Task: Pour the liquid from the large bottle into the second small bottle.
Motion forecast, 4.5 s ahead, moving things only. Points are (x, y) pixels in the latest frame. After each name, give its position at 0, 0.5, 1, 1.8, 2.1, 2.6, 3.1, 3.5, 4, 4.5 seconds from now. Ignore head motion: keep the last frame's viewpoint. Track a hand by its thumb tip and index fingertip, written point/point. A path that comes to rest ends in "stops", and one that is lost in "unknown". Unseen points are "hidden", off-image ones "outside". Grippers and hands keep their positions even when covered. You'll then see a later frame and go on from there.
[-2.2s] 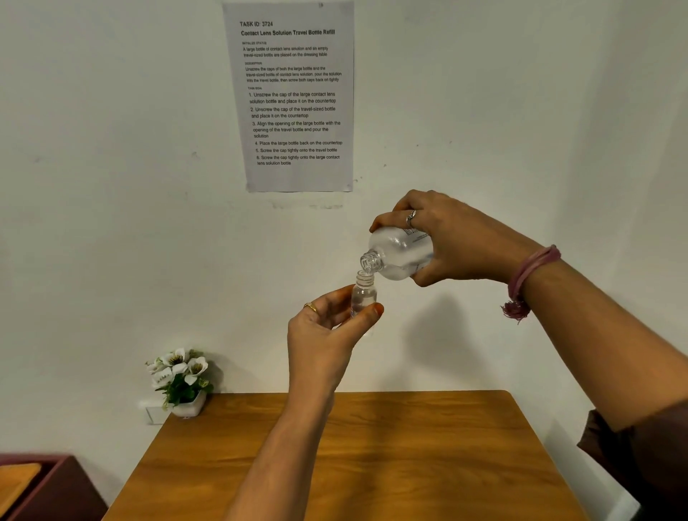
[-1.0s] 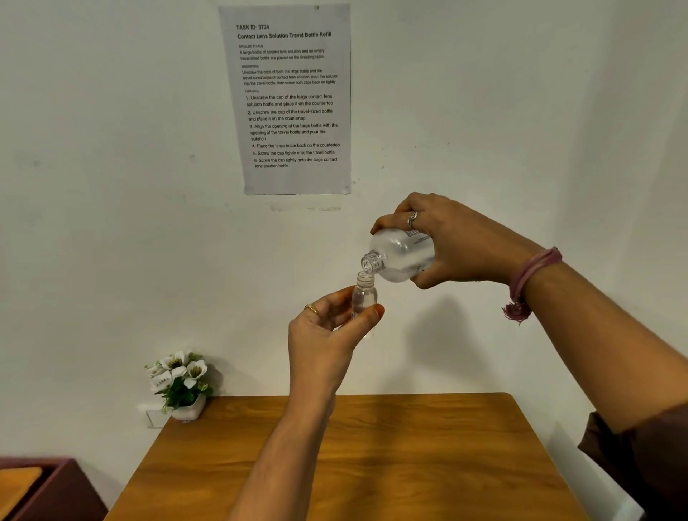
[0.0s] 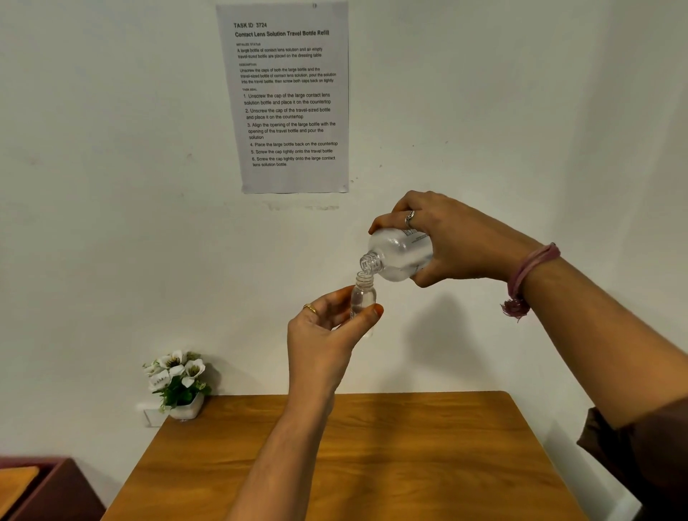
large clear solution bottle: (402, 254) (404, 253) (404, 256) (406, 258) (406, 257) (406, 257) (408, 259) (406, 259) (412, 300) (412, 394)
small clear travel bottle: (363, 303) (364, 303) (363, 304) (366, 306) (367, 307) (367, 308) (367, 310) (365, 309) (371, 333) (390, 432)
left hand: (379, 308)/(361, 287) (380, 308)/(362, 287) (380, 308)/(360, 287) (384, 311)/(364, 290) (383, 312)/(363, 290) (383, 313)/(363, 291) (383, 315)/(364, 293) (382, 315)/(362, 292) (388, 342)/(368, 319) (406, 440)/(385, 415)
right hand: (412, 273)/(371, 227) (413, 272)/(372, 228) (412, 279)/(372, 233) (416, 279)/(375, 233) (415, 278)/(374, 234) (417, 279)/(374, 235) (418, 281)/(376, 235) (416, 282)/(374, 236) (408, 332)/(385, 274) (399, 412)/(401, 356)

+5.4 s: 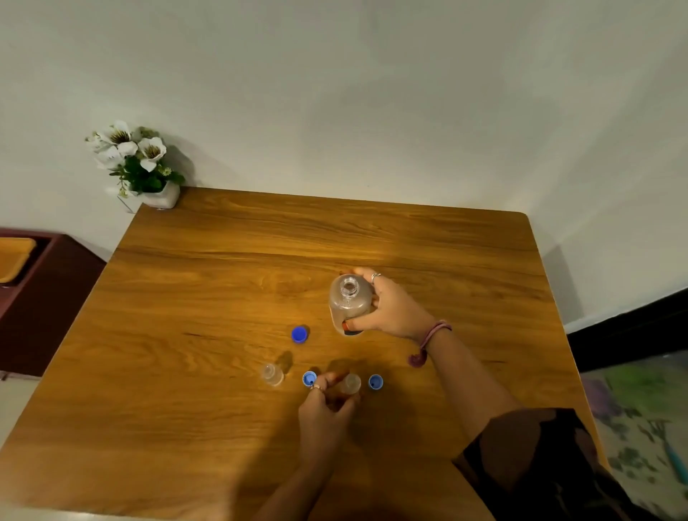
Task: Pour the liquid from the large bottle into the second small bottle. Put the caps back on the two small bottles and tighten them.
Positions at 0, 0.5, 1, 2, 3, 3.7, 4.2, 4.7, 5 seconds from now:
large clear solution bottle: (350, 303) (334, 311) stops
small clear travel bottle: (272, 375) (272, 375) (272, 375) (270, 374) (154, 213) outside outside outside outside
light blue small cap: (310, 378) (310, 378) (310, 378) (302, 379) (202, 166) hidden hidden hidden outside
left hand: (361, 394)/(343, 374) (357, 394)/(342, 371) (354, 402)/(334, 363) (275, 382)/(274, 353) (178, 236)/(174, 189) outside outside outside outside
right hand: (345, 330)/(351, 273) (329, 340)/(339, 288) (362, 345)/(362, 300) (301, 362)/(301, 356) (187, 185)/(177, 137) unknown

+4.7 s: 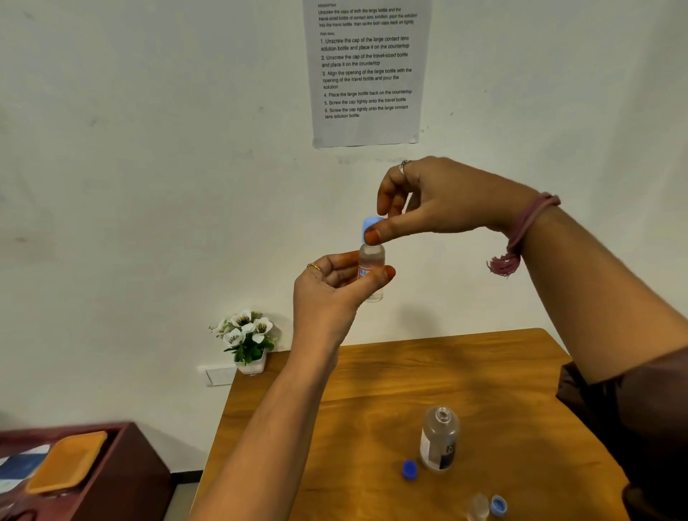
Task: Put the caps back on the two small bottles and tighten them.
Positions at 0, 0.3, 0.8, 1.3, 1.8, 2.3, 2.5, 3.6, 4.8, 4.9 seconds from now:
small clear travel bottle: (371, 269) (373, 272) (375, 272) (375, 279) (381, 284) (398, 357) (405, 418) (433, 518) stops
light blue small cap: (373, 227) (372, 232) (377, 240) (381, 243) (385, 254) (399, 337) (406, 402) (429, 507) stops
left hand: (388, 271)/(367, 254) (390, 275)/(366, 257) (392, 275)/(369, 257) (391, 280)/(371, 263) (398, 290)/(374, 273) (414, 365)/(384, 342) (422, 427)/(396, 406) outside/(423, 505) outside/(457, 490) (485, 518)/(460, 492)
right hand: (365, 233)/(372, 213) (360, 235)/(374, 228) (370, 228)/(360, 225) (374, 253)/(365, 236) (376, 263)/(375, 244) (453, 320)/(449, 304) (473, 391)/(467, 381) (508, 520)/(485, 480) (502, 508)/(488, 488) (502, 507)/(487, 484)

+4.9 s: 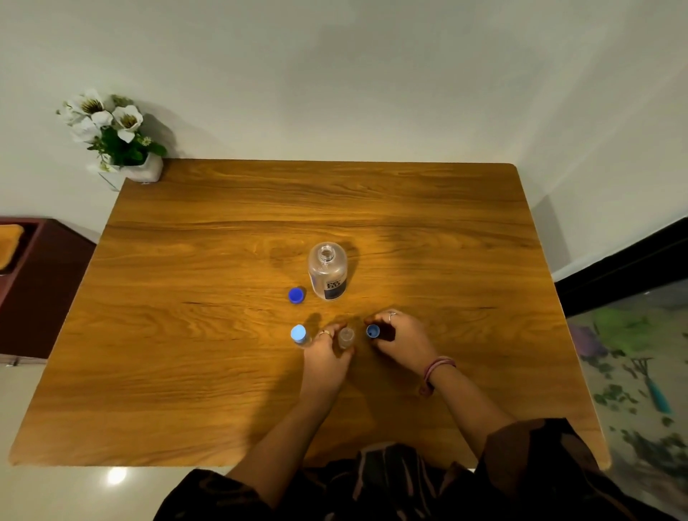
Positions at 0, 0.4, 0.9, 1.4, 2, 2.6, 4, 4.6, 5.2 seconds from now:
small clear travel bottle: (345, 338) (361, 332) (374, 246) outside outside outside outside outside outside
light blue small cap: (372, 331) (383, 321) (393, 227) outside hidden hidden outside outside outside
left hand: (351, 344)/(338, 321) (372, 339)/(358, 315) (389, 267)/(371, 234) (416, 48)/outside outside outside outside outside outside
right hand: (374, 337)/(370, 316) (382, 329)/(377, 311) (388, 243)/(388, 206) outside unknown

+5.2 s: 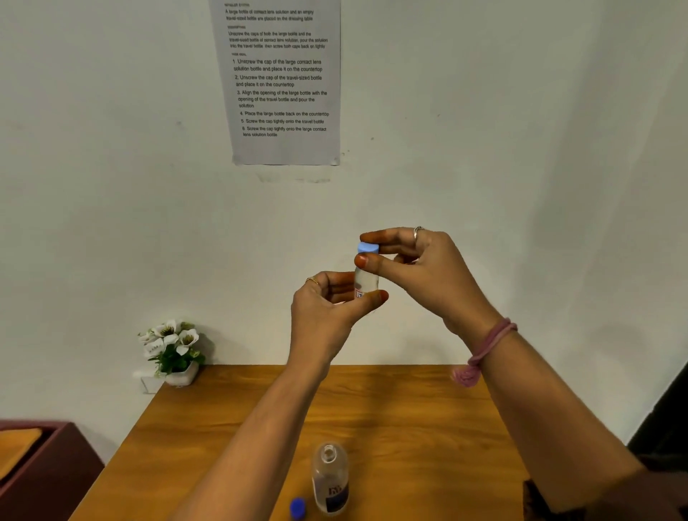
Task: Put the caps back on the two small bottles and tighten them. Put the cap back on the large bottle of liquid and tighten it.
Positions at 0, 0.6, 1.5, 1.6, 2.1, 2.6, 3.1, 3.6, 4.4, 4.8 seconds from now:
large clear solution bottle: (331, 479) (331, 479) (331, 479) (331, 479) (331, 479) (331, 479) (331, 479) (330, 471) (336, 403) (323, 344)
small clear travel bottle: (367, 281) (341, 359) outside outside outside outside outside outside outside hidden
light blue small cap: (368, 251) (342, 339) outside outside outside outside outside outside outside hidden
dark blue bottle cap: (298, 508) (298, 508) (298, 508) (298, 508) (298, 508) (298, 508) (298, 508) (297, 507) (305, 376) (298, 299)
left hand: (382, 292)/(359, 277) (351, 394)/(325, 344) outside/(294, 520) outside outside/(284, 511) outside/(280, 502) (291, 518)/(288, 475) (292, 517)/(294, 488) (303, 392)/(301, 368) (297, 312)/(302, 286)
right hand: (359, 255)/(362, 231) (336, 368)/(346, 342) outside outside outside outside (328, 511)/(359, 464) (314, 496)/(343, 458) (324, 426)/(346, 381) (311, 364)/(334, 317)

